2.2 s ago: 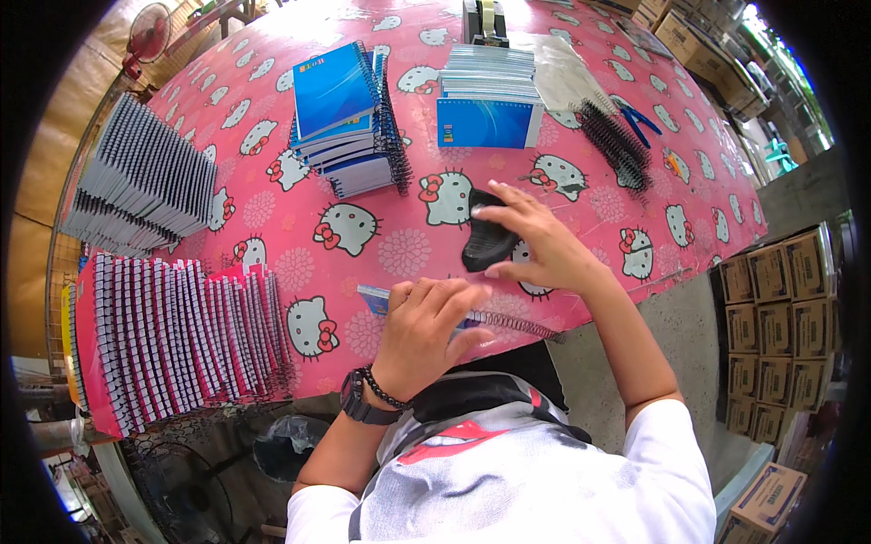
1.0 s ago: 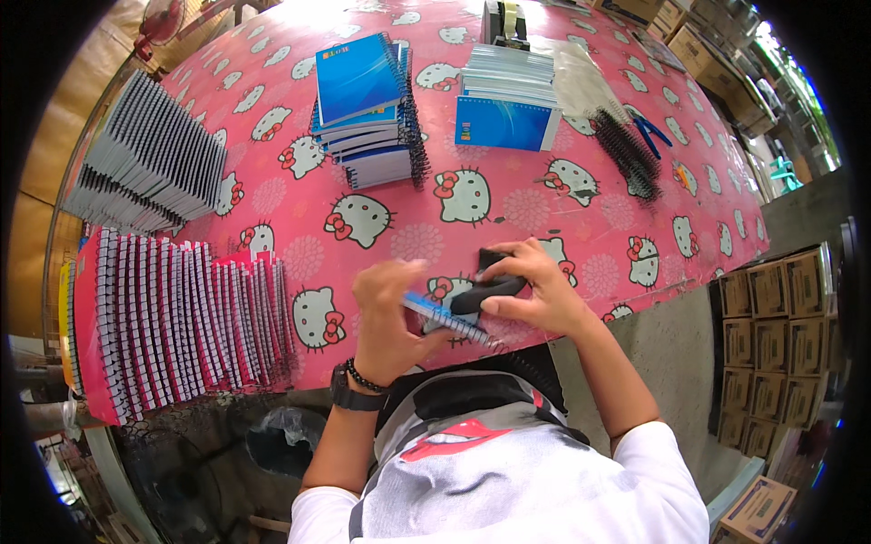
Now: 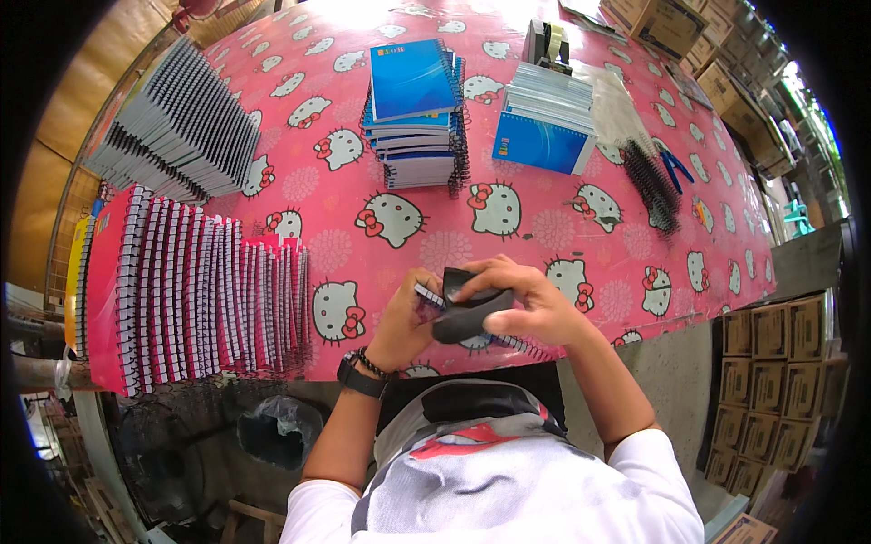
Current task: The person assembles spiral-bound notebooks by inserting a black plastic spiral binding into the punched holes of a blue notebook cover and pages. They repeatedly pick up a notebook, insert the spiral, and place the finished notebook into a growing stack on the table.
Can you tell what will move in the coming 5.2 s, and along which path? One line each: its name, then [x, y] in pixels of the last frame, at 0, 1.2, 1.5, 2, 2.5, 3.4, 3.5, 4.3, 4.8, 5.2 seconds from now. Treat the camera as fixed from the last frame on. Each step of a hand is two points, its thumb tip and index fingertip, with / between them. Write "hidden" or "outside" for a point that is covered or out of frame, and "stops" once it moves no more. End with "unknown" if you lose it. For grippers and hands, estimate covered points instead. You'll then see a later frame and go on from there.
black rubber pad: [470, 310] [597, 195] stops
blue notebook: [446, 307] [489, 301] [409, 141] [421, 71] stops
blue notebook: hidden hidden hidden [538, 144] [545, 129] [500, 249] [494, 251] [481, 258] [485, 252] [477, 242]
black spiral coil: [490, 335] [493, 275] [395, 101] [381, 73] stops
left hand: [462, 323]/[438, 289] [486, 280]/[474, 259] [344, 144]/[321, 126] [399, 107]/[363, 90] [447, 191]/[420, 159] [468, 237]/[478, 230] [463, 241]/[474, 234] [454, 257]/[471, 250] [452, 263]/[471, 259] [444, 257]/[462, 255]
right hand: [487, 318]/[472, 288] [491, 291]/[501, 269] [526, 264]/[540, 196] [569, 203]/[574, 182] [570, 136]/[579, 122] [588, 253]/[552, 209] [579, 250]/[545, 210] [546, 245]/[534, 215] [549, 236]/[544, 195] [545, 244]/[539, 223]

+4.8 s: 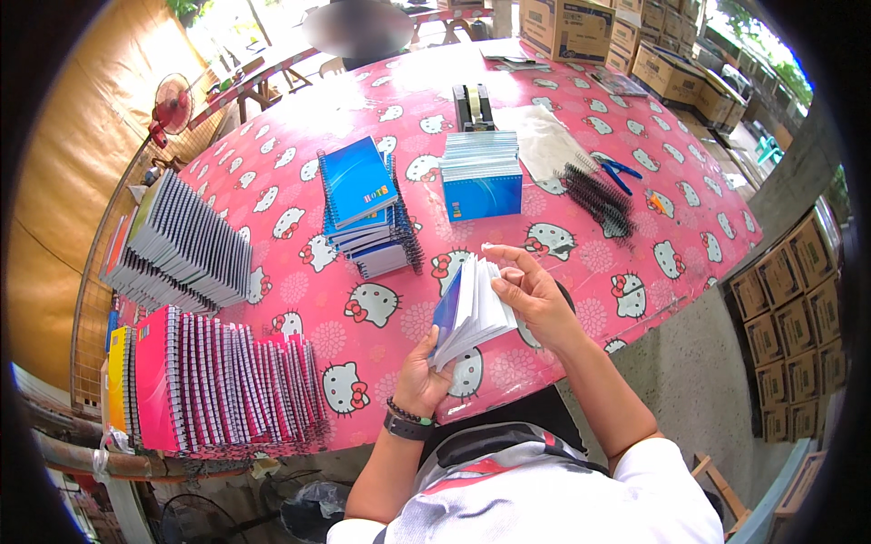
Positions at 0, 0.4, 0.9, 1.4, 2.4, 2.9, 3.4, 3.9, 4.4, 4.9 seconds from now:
blue notebook: [452, 313] [442, 307] [451, 304] [445, 328] [459, 358] [437, 344] [446, 344] stops
blue notebook: hidden hidden hidden [493, 290] [484, 207] stops
black spiral coil: hidden hidden hidden hidden hidden hidden hidden [587, 196] [526, 329] [513, 336]
left hand: [429, 329]/[446, 322] [421, 326]/[436, 320] [430, 327]/[445, 324] [424, 328]/[418, 307] [453, 362]/[462, 347] [434, 351]/[418, 328] [436, 358]/[452, 336] [448, 355]/[456, 337] [458, 350]/[460, 336] [456, 349]/[461, 334]
right hand: [493, 285]/[484, 251] [490, 293]/[484, 276] [476, 313]/[482, 292] [491, 311]/[488, 265] [501, 215]/[493, 202] [464, 341]/[463, 331] [544, 216]/[544, 209] [587, 200]/[588, 191] [517, 341]/[503, 324] [508, 340]/[498, 335]

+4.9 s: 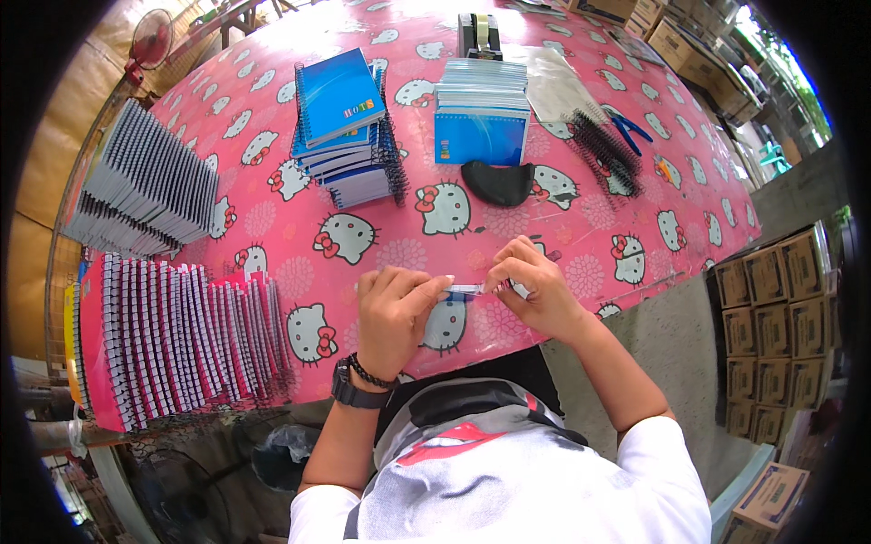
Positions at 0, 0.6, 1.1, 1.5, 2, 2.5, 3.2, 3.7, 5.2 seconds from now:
black rubber pad: [498, 182] [498, 182] [502, 196] [507, 224] [465, 272] [465, 263] [439, 268] [463, 219] [471, 244]
blue notebook: [433, 292] [425, 295] [426, 295] [439, 299] [430, 294] [452, 294] [459, 297] [458, 285] [356, 112]
black spiral coil: [506, 287] [496, 292] [508, 300] [512, 309] [512, 310] [512, 307] [479, 300] [471, 268] [391, 106]
left hand: [440, 295]/[448, 279] [462, 307]/[461, 283] [474, 310]/[466, 294] [472, 316]/[462, 299] [449, 317]/[429, 267] [435, 304]/[404, 275] [440, 303]/[411, 275] [448, 286]/[426, 269] [360, 48]/[353, 45]
right hand: [499, 290]/[490, 284] [488, 300]/[482, 281] [525, 179]/[532, 168] [501, 252]/[514, 208] [484, 294]/[476, 269] [476, 276]/[479, 250] [452, 281]/[447, 257] [445, 288]/[444, 250] [469, 283]/[462, 216]

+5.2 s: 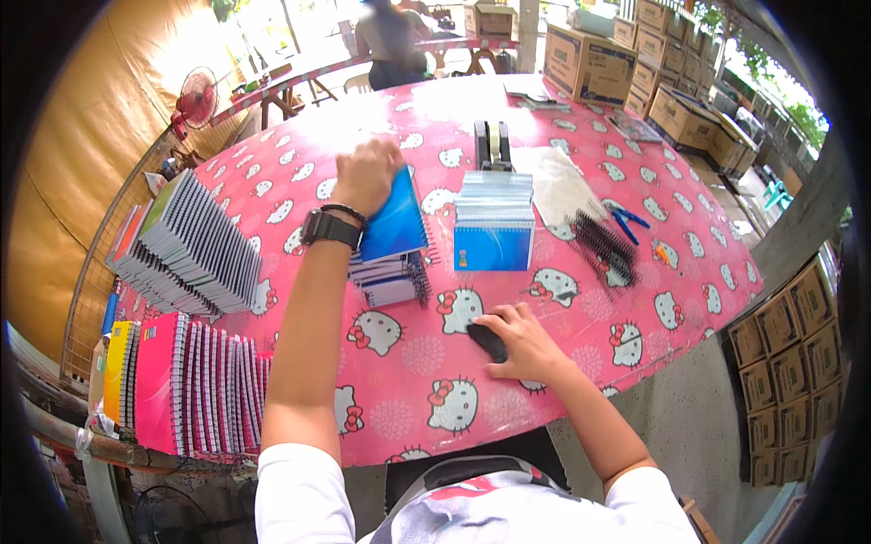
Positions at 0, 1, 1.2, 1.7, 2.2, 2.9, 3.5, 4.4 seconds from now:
black rubber pad: [487, 340] [517, 340] [517, 340] [517, 340] [517, 340] [517, 340] [517, 340] [543, 346]
blue notebook: [491, 249] [442, 375] [428, 376] [442, 376] [443, 381] [442, 384] [454, 393] [444, 392]
black spiral coil: hidden hidden hidden [594, 246] [556, 305] [516, 372] [502, 387] [524, 408]
left hand: [397, 163]/[391, 158] [421, 388]/[412, 356] [429, 383]/[406, 350] [453, 383]/[468, 370] [461, 385]/[465, 372] [462, 387]/[467, 376] [464, 401]/[467, 382] [481, 409]/[477, 395]
right hand: [484, 373]/[480, 316] [485, 376]/[486, 363] [458, 361]/[463, 349] [576, 261]/[582, 248] [555, 302]/[542, 292] [515, 374]/[503, 367] [502, 396]/[485, 359] [533, 352]/[555, 326]

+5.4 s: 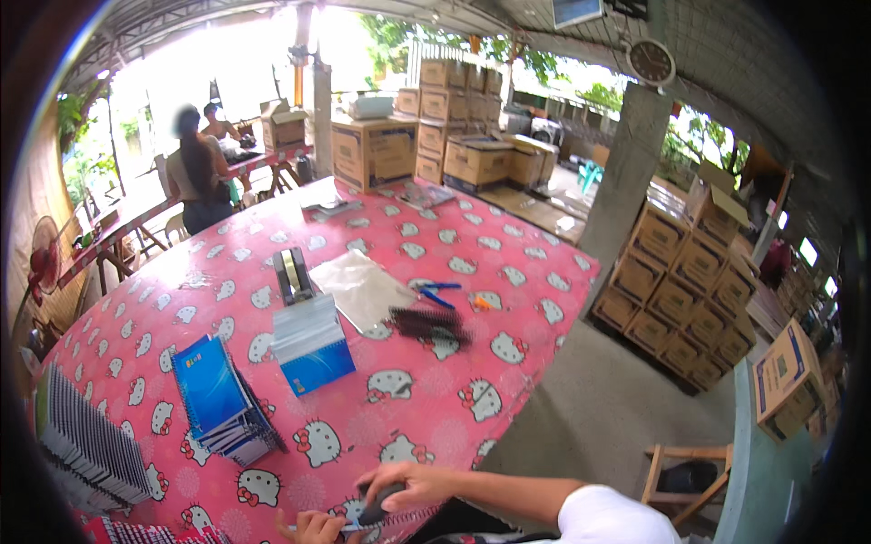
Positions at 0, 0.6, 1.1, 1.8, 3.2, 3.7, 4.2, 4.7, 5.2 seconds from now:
black rubber pad: [378, 500] [362, 512] [345, 500] [350, 514] [371, 496] [368, 509] [365, 508] [345, 518] [347, 451]
blue notebook: [327, 528] [330, 526] [351, 519] [340, 511] [368, 524] [358, 522] [356, 515] [351, 513] [346, 502]
black spiral coil: [397, 520] [385, 529] [389, 515] [367, 511] [401, 532] [410, 528] [394, 513] [358, 511] [351, 494]
left hand: [355, 533]/[347, 524] [343, 535]/[306, 507] [356, 528]/[324, 512] [342, 513]/[326, 506] [362, 527]/[340, 517] [352, 522]/[328, 508] [341, 516]/[333, 507] [341, 516]/[331, 504] [351, 502]/[337, 497]
right hand: [386, 511]/[372, 503] [371, 530]/[354, 514] [358, 509]/[352, 490] [385, 526]/[351, 508] [382, 488]/[370, 476] [415, 515]/[364, 508] [391, 501]/[369, 498] [371, 502]/[346, 498] [352, 503]/[333, 485]

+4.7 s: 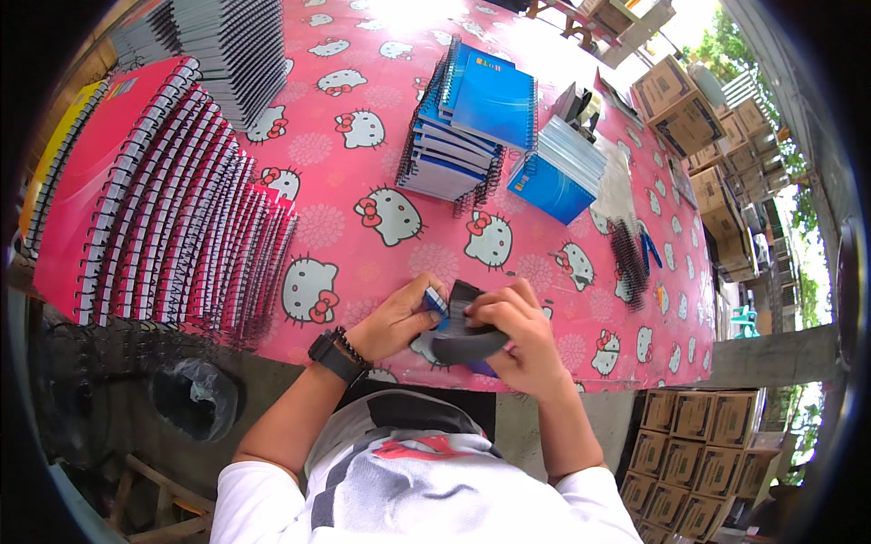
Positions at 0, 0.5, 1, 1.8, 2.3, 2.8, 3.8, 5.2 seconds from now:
black rubber pad: [465, 330] [568, 292] stops
blue notebook: [455, 326] [486, 319] [487, 316] [518, 237] [517, 89] [517, 89] hidden hidden
blue notebook cover and pages: hidden hidden hidden [566, 190] [566, 190] [572, 186] [495, 304] [474, 311]
black spiral coil: [470, 333] [500, 318] [505, 320] [546, 217] [475, 63] [475, 63] hidden hidden
left hand: [438, 318]/[443, 300] [476, 321]/[473, 304] [482, 322]/[476, 302] [483, 204]/[477, 136] [464, 112]/[416, 65] [478, 249]/[474, 210] [433, 275]/[452, 273] [432, 312]/[430, 250]
right hand: [488, 338]/[483, 314] [489, 326]/[499, 295] [480, 327]/[505, 303] [565, 278]/[587, 223] [565, 248]/[580, 229] [579, 195]/[591, 187] [534, 312]/[522, 269] [497, 317]/[493, 292]

